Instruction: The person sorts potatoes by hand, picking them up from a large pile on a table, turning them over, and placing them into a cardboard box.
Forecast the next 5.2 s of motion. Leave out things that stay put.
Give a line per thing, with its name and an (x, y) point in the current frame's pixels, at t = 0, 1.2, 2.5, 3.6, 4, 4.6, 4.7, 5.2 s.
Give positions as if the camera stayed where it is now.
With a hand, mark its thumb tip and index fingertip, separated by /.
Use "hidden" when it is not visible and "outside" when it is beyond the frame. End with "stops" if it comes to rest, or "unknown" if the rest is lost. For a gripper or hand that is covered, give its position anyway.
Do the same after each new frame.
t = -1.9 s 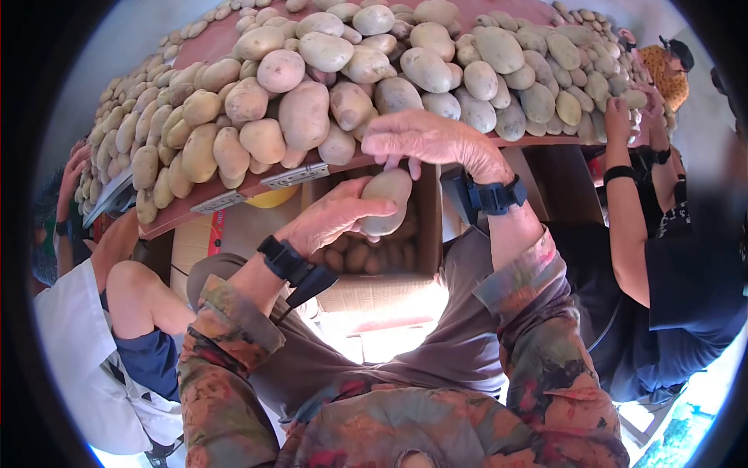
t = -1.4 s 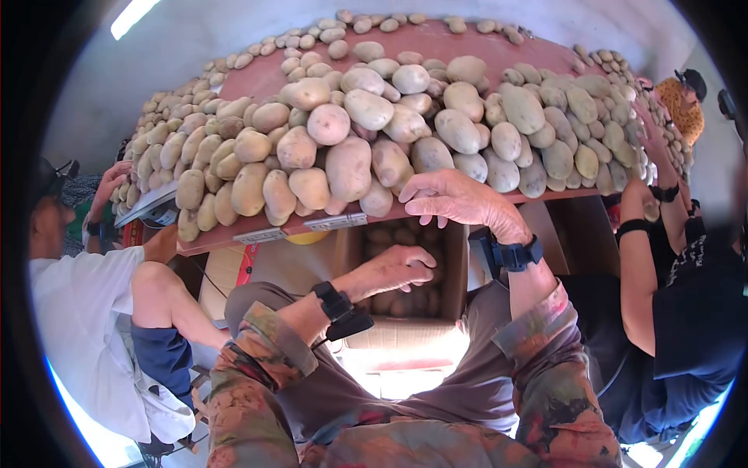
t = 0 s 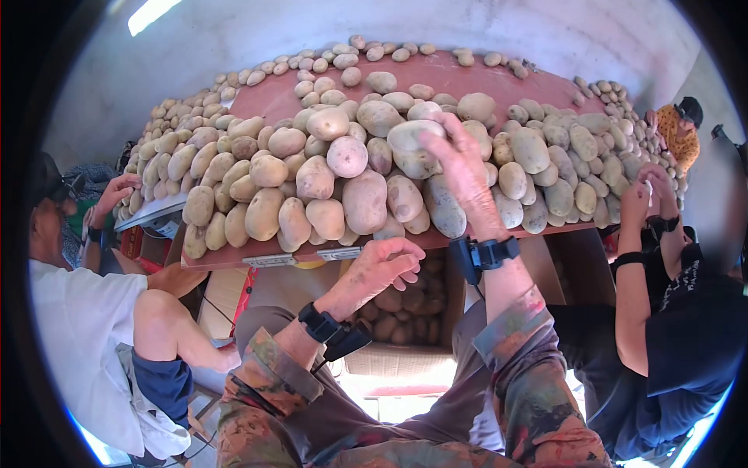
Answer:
mottled tan potato: (404, 197) (404, 197) (404, 197) (404, 197) (404, 197) (405, 195) (405, 194) (425, 248)
left hand: (415, 257)/(422, 256) (412, 263)/(416, 251) (375, 269)/(382, 266) (380, 239)/(384, 226) (376, 247)/(381, 235) (368, 242)/(372, 225) (368, 240)/(371, 222) (367, 235)/(368, 217)
right hand: (421, 134)/(423, 123) (409, 250)/(416, 246) (419, 219)/(426, 217) (422, 230)/(426, 212) (407, 223)/(402, 203) (414, 209)/(411, 193) (414, 203)/(411, 190) (427, 256)/(425, 234)

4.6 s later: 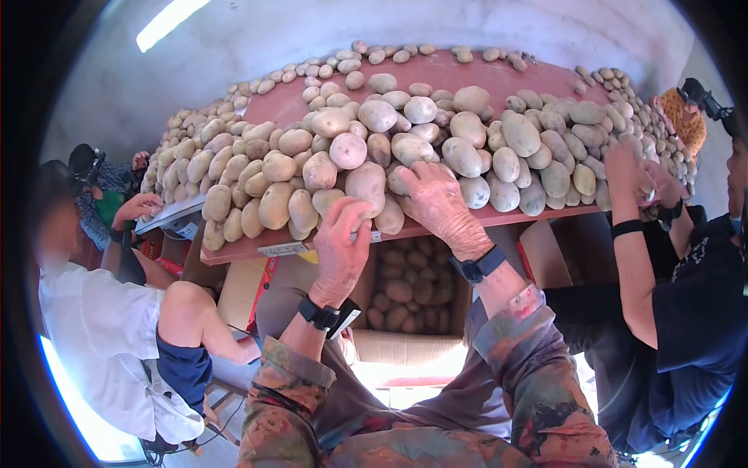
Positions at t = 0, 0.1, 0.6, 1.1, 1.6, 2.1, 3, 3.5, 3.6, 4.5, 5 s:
mottled tan potato: (401, 181) (401, 181) (419, 228) hidden hidden hidden hidden hidden hidden hidden hidden
large long pinkish potato: (366, 187) (366, 187) (366, 187) (366, 187) (360, 191) (363, 187) (378, 180) (413, 178) (411, 199) (392, 263) hidden
left hand: (366, 223)/(369, 207) (367, 221)/(368, 205) (366, 218)/(366, 201) (361, 219)/(351, 190) (343, 215)/(338, 191) (328, 190)/(329, 164) (350, 194)/(353, 163) (353, 194)/(359, 169) (348, 192)/(353, 164) (343, 186)/(335, 161) (330, 177)/(325, 159)
right hand: (410, 194)/(406, 178) (410, 188)/(406, 176) (421, 235)/(420, 216) (391, 218)/(387, 186) (367, 226)/(353, 187) (370, 218)/(357, 176) (382, 204)/(376, 168) (412, 193)/(414, 158) (417, 208)/(411, 177) (410, 259)/(399, 244) (404, 241)/(396, 229)

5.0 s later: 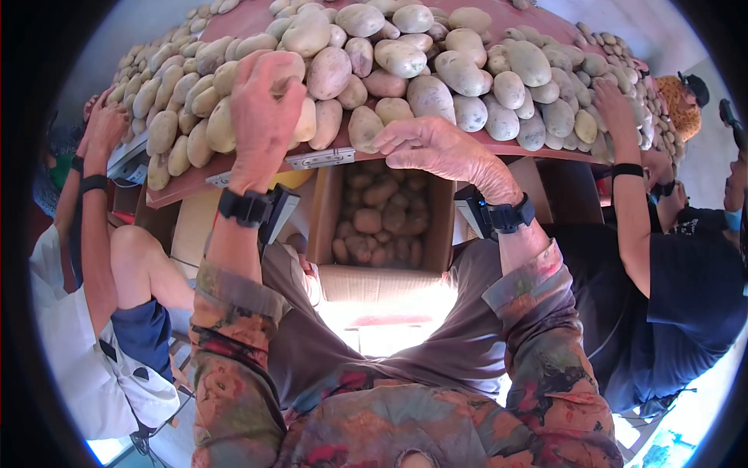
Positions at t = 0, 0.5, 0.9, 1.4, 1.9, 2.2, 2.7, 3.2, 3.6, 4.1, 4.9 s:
pinkish tan potato: (286, 70) (395, 146) (404, 215) hidden hidden hidden hidden hidden hidden hidden hidden
smooth yellowish potato: (302, 119) (302, 119) (302, 119) (302, 119) (298, 121) (305, 127) (314, 142) (372, 219) hidden hidden hidden
left hand: (296, 80)/(292, 56) (383, 152)/(398, 120) (381, 149)/(382, 146) (347, 108)/(345, 105) (301, 143)/(302, 90) (305, 148)/(313, 97) (316, 156)/(324, 106) (381, 221)/(376, 204) (331, 222)/(333, 202) (259, 218)/(266, 210) (323, 211)/(334, 201)
right hand: (387, 161)/(376, 146) (396, 150)/(369, 114) (414, 228)/(394, 211) (403, 212)/(399, 198) (400, 209)/(396, 190) (400, 210)/(397, 190) (403, 203)/(395, 184) (398, 201)/(390, 181) (404, 200)/(395, 181) (394, 208)/(387, 188) (381, 213)/(370, 196)

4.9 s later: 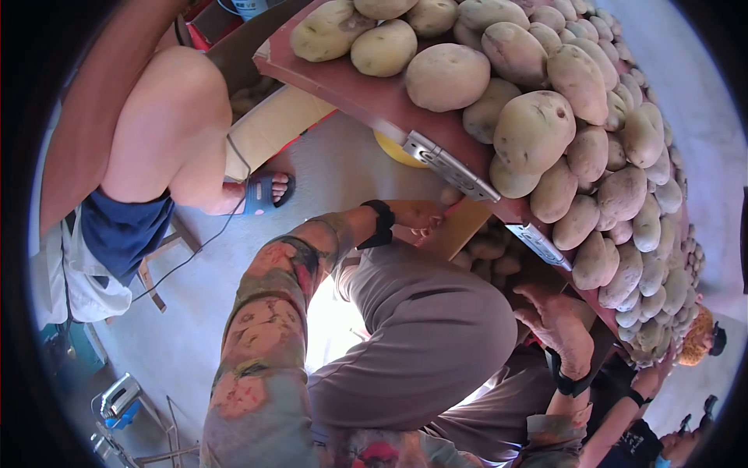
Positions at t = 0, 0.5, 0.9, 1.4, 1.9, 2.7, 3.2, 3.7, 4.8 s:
round tan potato: (450, 195) hidden hidden hidden hidden (575, 430) hidden hidden hidden
large pale pear-shaped potato: (643, 135) (643, 135) (643, 135) (643, 135) (643, 135) (643, 135) (643, 135) (643, 135) (655, 165)
left hand: (432, 225)/(445, 222) (440, 209)/(449, 201) (416, 213)/(426, 205) (395, 227)/(405, 217) (349, 240)/(341, 207) (549, 422)/(592, 389) (633, 371)/(633, 352) (652, 267)/(648, 262) (674, 236)/(687, 162)
right hand: (518, 316)/(520, 291) (529, 320)/(531, 293) (530, 325)/(536, 297) (527, 331)/(533, 309) (546, 335)/(555, 318) (565, 344)/(573, 333) (549, 337)/(560, 327) (558, 336)/(567, 313) (563, 339)/(568, 322)

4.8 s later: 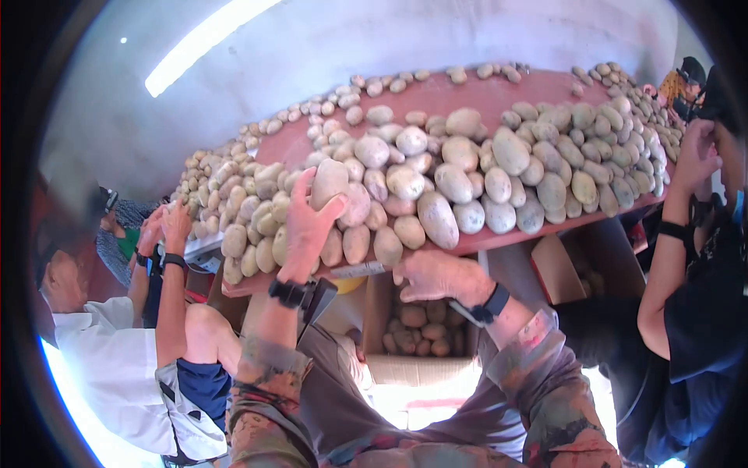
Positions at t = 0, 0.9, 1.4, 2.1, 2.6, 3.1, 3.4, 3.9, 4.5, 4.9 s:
golden oval potato: (282, 209) (282, 209) (282, 209) (282, 209) (287, 205) (391, 318) hidden hidden hidden hidden
left hand: (339, 198)/(313, 172) (392, 324)/(380, 311) (388, 299)/(393, 292) (279, 229)/(265, 201) (294, 217)/(287, 190) (394, 320)/(389, 302) (389, 305)/(383, 304) (360, 248)/(363, 244) (350, 214)/(333, 189) (366, 212)/(348, 182)
right hand: (407, 296)/(407, 284) (422, 287)/(419, 271) (423, 288)/(423, 272) (423, 289)/(420, 272) (420, 289)/(418, 270) (425, 293)/(422, 274) (426, 285)/(426, 274) (391, 301)/(395, 292) (360, 259)/(363, 259) (372, 255)/(374, 254)

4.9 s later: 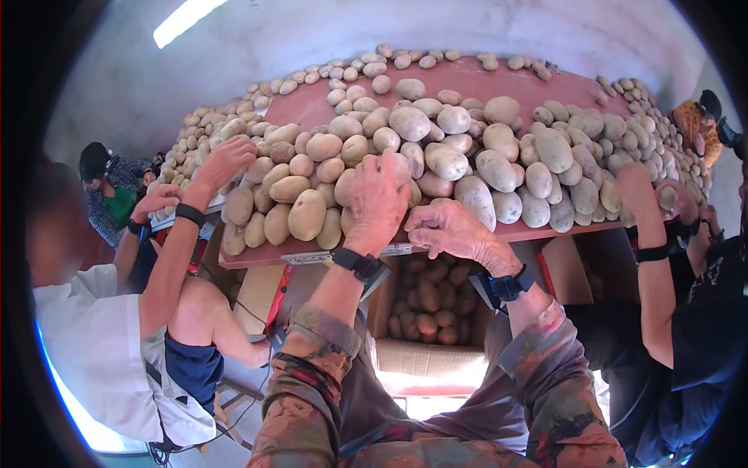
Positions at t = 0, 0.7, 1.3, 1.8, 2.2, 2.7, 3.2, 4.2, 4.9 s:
speckled pink potato: (394, 171) (424, 291) hidden hidden hidden hidden hidden hidden hidden
reddish tan oval potato: (347, 187) (347, 187) (340, 182) (334, 177) (420, 262) hidden hidden hidden hidden
left hand: (405, 188)/(390, 152) (420, 302)/(440, 268) (365, 203)/(363, 176) (358, 193)/(355, 172) (424, 272)/(432, 251) (392, 231)/(391, 218) (325, 221)/(311, 186) (408, 305)/(416, 279) (450, 264)/(450, 252)
right hand: (412, 237)/(412, 235) (448, 234)/(444, 233) (419, 236)/(417, 233) (430, 236)/(429, 235) (438, 224)/(436, 222) (430, 226)/(429, 226) (431, 222)/(429, 222) (432, 221)/(429, 221) (502, 164)/(509, 145)

